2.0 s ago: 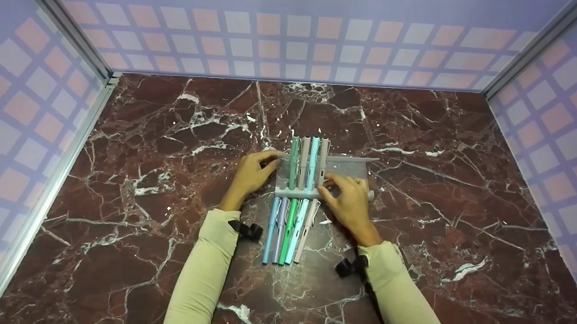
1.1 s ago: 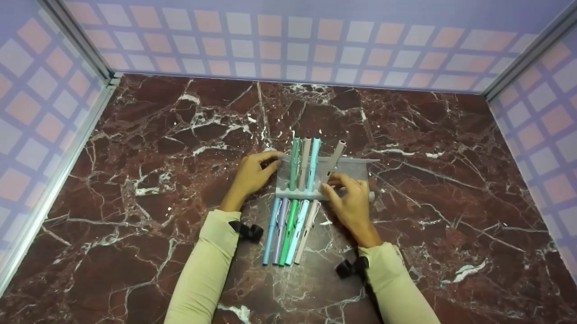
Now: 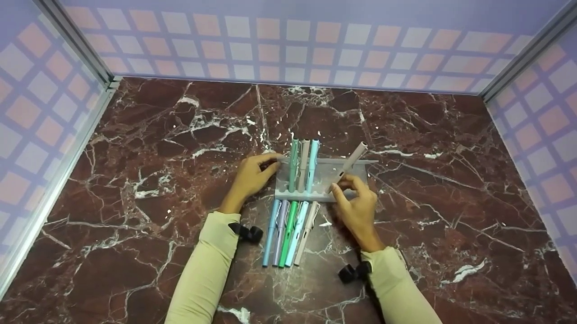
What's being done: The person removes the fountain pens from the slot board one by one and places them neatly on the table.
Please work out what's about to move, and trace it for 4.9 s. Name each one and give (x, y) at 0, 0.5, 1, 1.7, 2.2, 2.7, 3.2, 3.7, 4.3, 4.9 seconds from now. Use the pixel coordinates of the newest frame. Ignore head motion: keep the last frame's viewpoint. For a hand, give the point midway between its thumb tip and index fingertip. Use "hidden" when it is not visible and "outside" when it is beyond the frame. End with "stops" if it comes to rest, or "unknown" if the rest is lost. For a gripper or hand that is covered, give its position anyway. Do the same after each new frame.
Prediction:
beige fountain pen: (347, 167) (350, 176) (357, 184) (365, 194) (361, 202) (358, 207) (355, 209) (348, 216) (339, 224) (337, 227)
right hand: (332, 179) (337, 187) (343, 195) (351, 205) (348, 212) (345, 217) (343, 219) (337, 226) (330, 236) (327, 238)

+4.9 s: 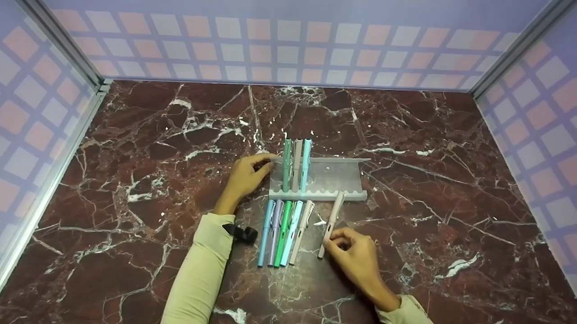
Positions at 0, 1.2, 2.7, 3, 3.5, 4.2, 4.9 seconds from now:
beige fountain pen: (331, 225) (321, 230) (310, 233) stops
right hand: (322, 237) (313, 239) (304, 244) (304, 245) (304, 244) (321, 219) (337, 179)

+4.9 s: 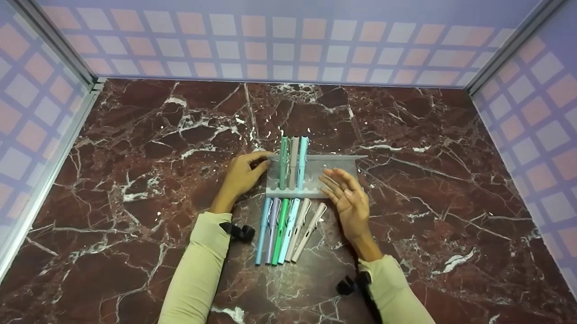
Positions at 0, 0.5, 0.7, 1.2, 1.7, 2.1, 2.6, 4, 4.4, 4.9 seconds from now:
light blue fountain pen: (302, 163) (302, 163) (302, 163) (302, 163) (303, 163) (309, 161) (326, 167) (335, 190) (359, 199) (355, 204)
right hand: (334, 177) (317, 171) (312, 169) (296, 177) (297, 178) (302, 176) (318, 175) (335, 186) (355, 196) (352, 199)

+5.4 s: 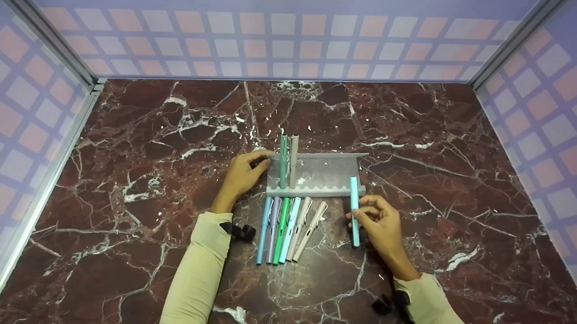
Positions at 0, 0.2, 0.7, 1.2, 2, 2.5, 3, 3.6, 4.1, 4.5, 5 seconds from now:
light blue fountain pen: (354, 211) (354, 212) (353, 216) (352, 221) (338, 233) (328, 233) (318, 230) (315, 230) (320, 230) stops
right hand: (352, 203) (352, 205) (351, 208) (350, 213) (337, 222) (327, 220) (320, 217) (314, 207) (316, 175) (295, 178) (287, 181)

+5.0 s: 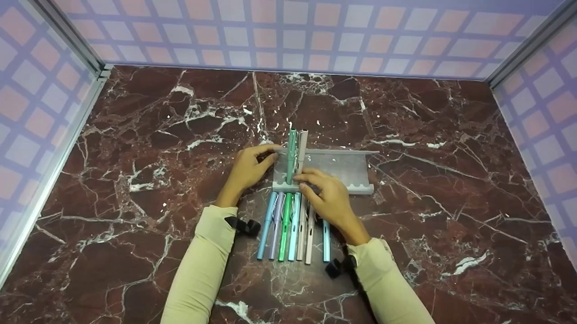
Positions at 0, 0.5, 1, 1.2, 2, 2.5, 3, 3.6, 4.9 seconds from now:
taupe fountain pen: (301, 157) (313, 153) (338, 147) (338, 149) (345, 154) (362, 167) (375, 179) (380, 194) (354, 213)
right hand: (294, 177) (301, 171) (323, 166) (328, 162) (333, 165) (350, 176) (362, 187) (369, 200) (350, 219)

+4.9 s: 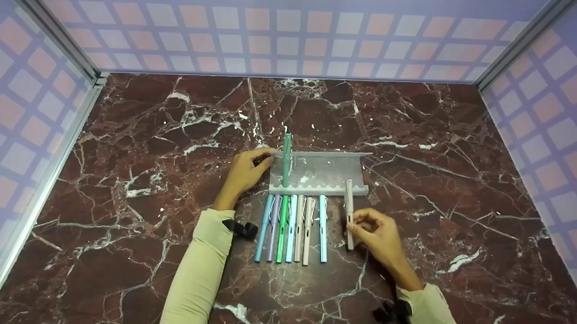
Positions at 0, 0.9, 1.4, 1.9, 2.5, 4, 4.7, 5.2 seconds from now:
taupe fountain pen: (350, 214) (343, 229) (339, 230) (337, 229) (333, 238) stops
sage green fountain pen: (287, 160) (287, 160) (287, 160) (287, 160) (287, 160) (287, 160) (287, 159) (303, 152)
right hand: (346, 220) (340, 233) (335, 233) (331, 235) (335, 228) (288, 171) (281, 175) (295, 167)

